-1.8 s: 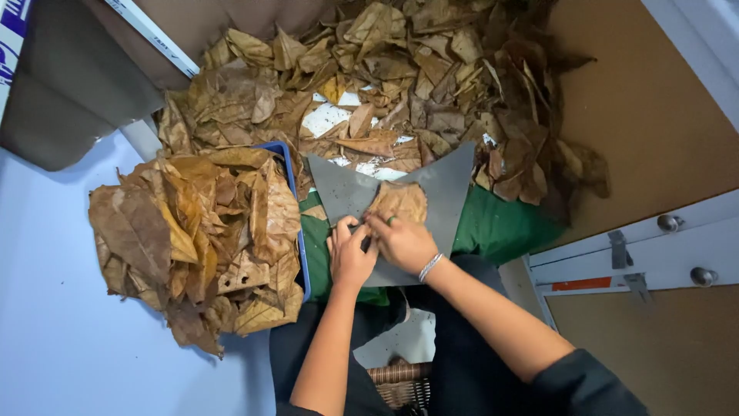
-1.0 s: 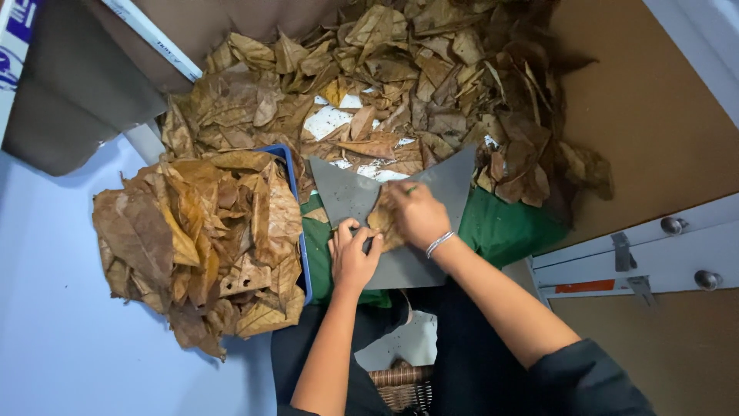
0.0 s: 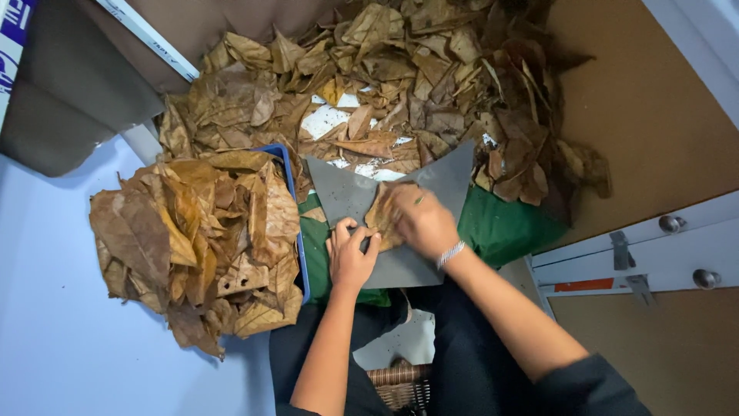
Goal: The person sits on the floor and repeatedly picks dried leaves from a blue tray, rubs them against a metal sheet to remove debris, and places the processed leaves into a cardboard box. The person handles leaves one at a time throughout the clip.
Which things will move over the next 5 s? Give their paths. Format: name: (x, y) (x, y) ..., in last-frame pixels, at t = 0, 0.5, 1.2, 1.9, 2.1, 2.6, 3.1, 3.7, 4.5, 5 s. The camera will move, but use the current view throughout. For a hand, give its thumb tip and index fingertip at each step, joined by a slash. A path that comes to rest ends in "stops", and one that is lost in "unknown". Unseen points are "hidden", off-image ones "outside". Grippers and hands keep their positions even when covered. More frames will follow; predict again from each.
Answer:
brown dried leaf: (388, 215) (391, 215) (396, 210) (395, 215) (395, 215) (395, 214) (390, 210) (400, 221) (406, 223) (406, 224)
dirty orange cloth: (396, 203) (412, 201) (385, 239) (450, 213) (456, 230) (455, 227) (459, 226) (405, 236) (393, 238) (393, 245)
left hand: (375, 236)/(371, 238) (376, 236)/(372, 237) (375, 239)/(369, 238) (377, 237)/(372, 238) (393, 247)/(372, 233) (394, 248)/(387, 244) (358, 226)/(360, 227) (382, 250)/(369, 234) (376, 249)/(376, 244) (378, 246)/(378, 245)
right hand: (398, 215)/(393, 200) (413, 209)/(403, 197) (393, 245)/(378, 238) (461, 204)/(462, 184) (470, 225)/(468, 215) (469, 220)/(466, 215) (474, 218)/(470, 216) (406, 243)/(396, 225) (400, 254)/(385, 241) (403, 260)/(386, 249)

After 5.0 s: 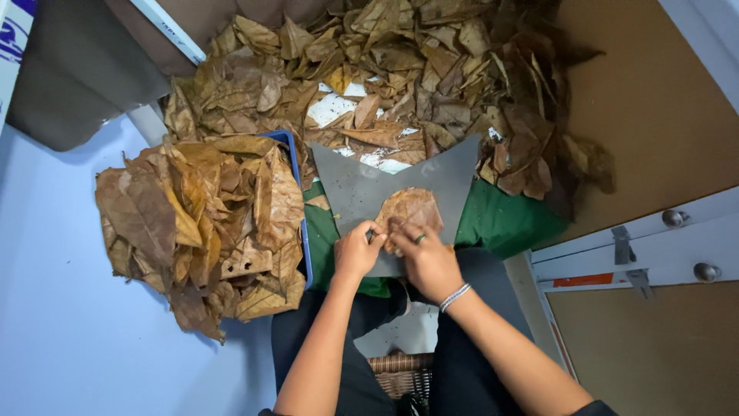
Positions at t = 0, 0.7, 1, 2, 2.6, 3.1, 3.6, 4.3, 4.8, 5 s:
dirty orange cloth: (398, 235) (409, 198) (379, 227) (388, 202) (378, 221) (392, 205) (412, 190) (376, 220) (380, 219) (400, 216)
right hand: (408, 250)/(392, 238) (415, 206)/(405, 200) (384, 240)/(371, 225) (381, 216)/(373, 208) (382, 234)/(367, 224) (401, 218)/(389, 203) (416, 203)/(405, 192) (380, 232)/(369, 222) (382, 231)/(377, 233) (409, 224)/(396, 215)

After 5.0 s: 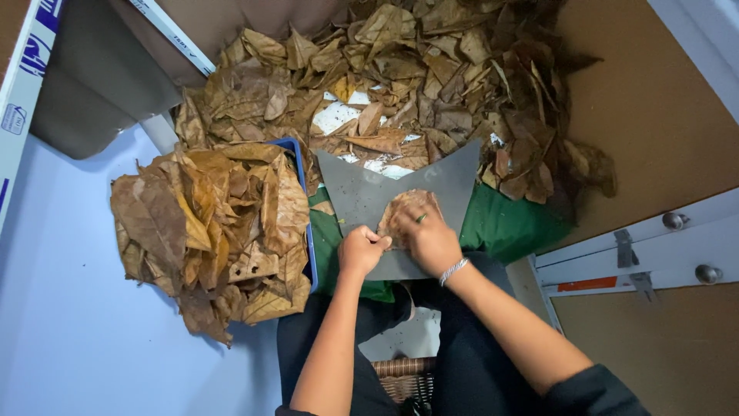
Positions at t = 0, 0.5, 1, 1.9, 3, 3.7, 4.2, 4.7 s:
dirty orange cloth: (403, 222) (399, 231) (389, 241) (426, 208) (415, 204) (409, 213) (387, 215) (389, 214)
right hand: (411, 230)/(399, 221) (408, 245)/(392, 235) (398, 253)/(382, 239) (433, 220)/(421, 207) (416, 213)/(419, 199) (409, 243)/(404, 230) (387, 237)/(382, 230) (392, 243)/(385, 229)

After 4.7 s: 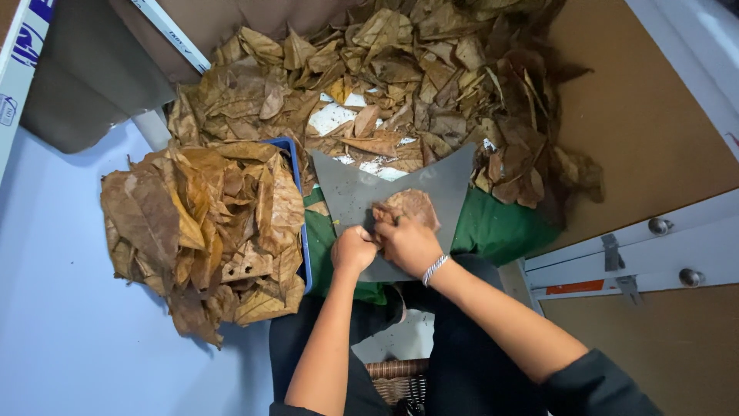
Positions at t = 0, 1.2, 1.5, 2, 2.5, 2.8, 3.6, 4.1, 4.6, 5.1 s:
brown dried leaf: (412, 213) (414, 213) (398, 226) (397, 227) (398, 227) (397, 225) (406, 218) (410, 216) stops
dirty orange cloth: (385, 215) (382, 209) (399, 184) (409, 189) (396, 205) (405, 190) (402, 237) (392, 243) (386, 221) (376, 215)
right hand: (387, 244)/(380, 230) (383, 234)/(378, 224) (395, 201)/(393, 191) (404, 205)/(399, 196) (400, 225)/(391, 217) (403, 211)/(399, 201) (411, 246)/(401, 239) (399, 251)/(391, 246) (393, 235)/(385, 228) (382, 234)/(374, 226)

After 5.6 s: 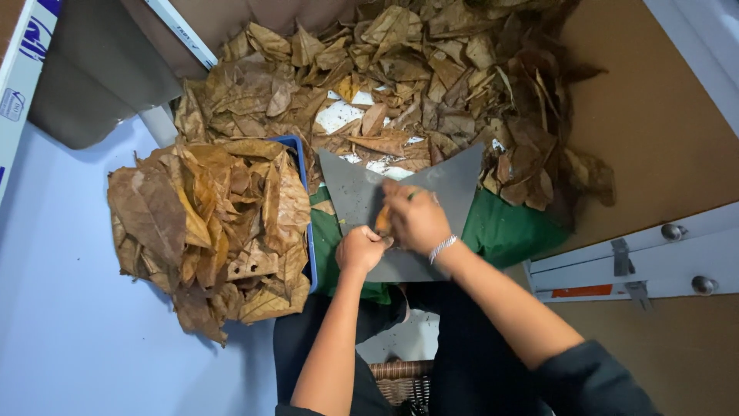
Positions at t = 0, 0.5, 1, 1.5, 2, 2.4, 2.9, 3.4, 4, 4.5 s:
dirty orange cloth: (388, 206) (410, 188) (417, 187) (402, 185) (403, 192) (391, 225) (395, 227) (407, 206) (404, 210) (433, 199)
right hand: (392, 214)/(387, 206) (412, 199)/(407, 190) (417, 199)/(410, 188) (407, 195)/(398, 189) (402, 210)/(397, 191) (398, 241)/(385, 235) (403, 240)/(396, 224) (417, 219)/(408, 196) (414, 218)/(406, 197) (440, 212)/(431, 191)

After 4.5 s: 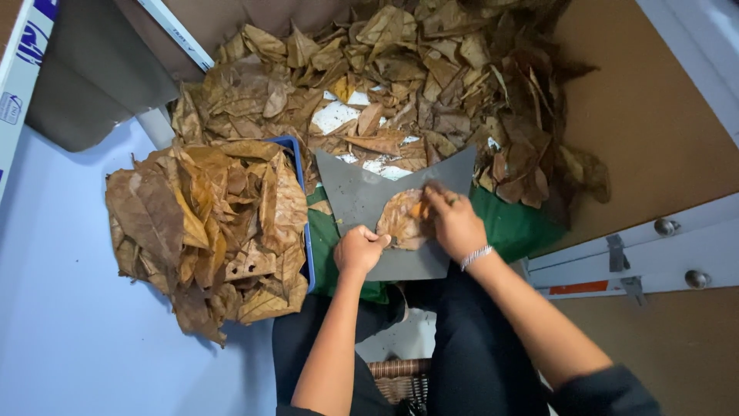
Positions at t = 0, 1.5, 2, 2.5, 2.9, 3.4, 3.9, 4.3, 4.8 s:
brown dried leaf: (404, 220) (397, 225) (416, 211) (414, 212) (400, 220) (406, 218) (404, 218) (415, 209) (414, 210)
dirty orange cloth: (431, 200) (397, 205) (381, 218) (388, 229) (399, 209) (429, 196) (429, 207) (381, 218) (372, 216)
right hand: (437, 214)/(428, 192) (404, 219)/(394, 203) (388, 231)/(377, 217) (400, 241)/(384, 229) (411, 217)/(395, 198) (433, 212)/(425, 194) (426, 218)/(418, 204) (392, 225)/(378, 213) (383, 229)/(371, 219)

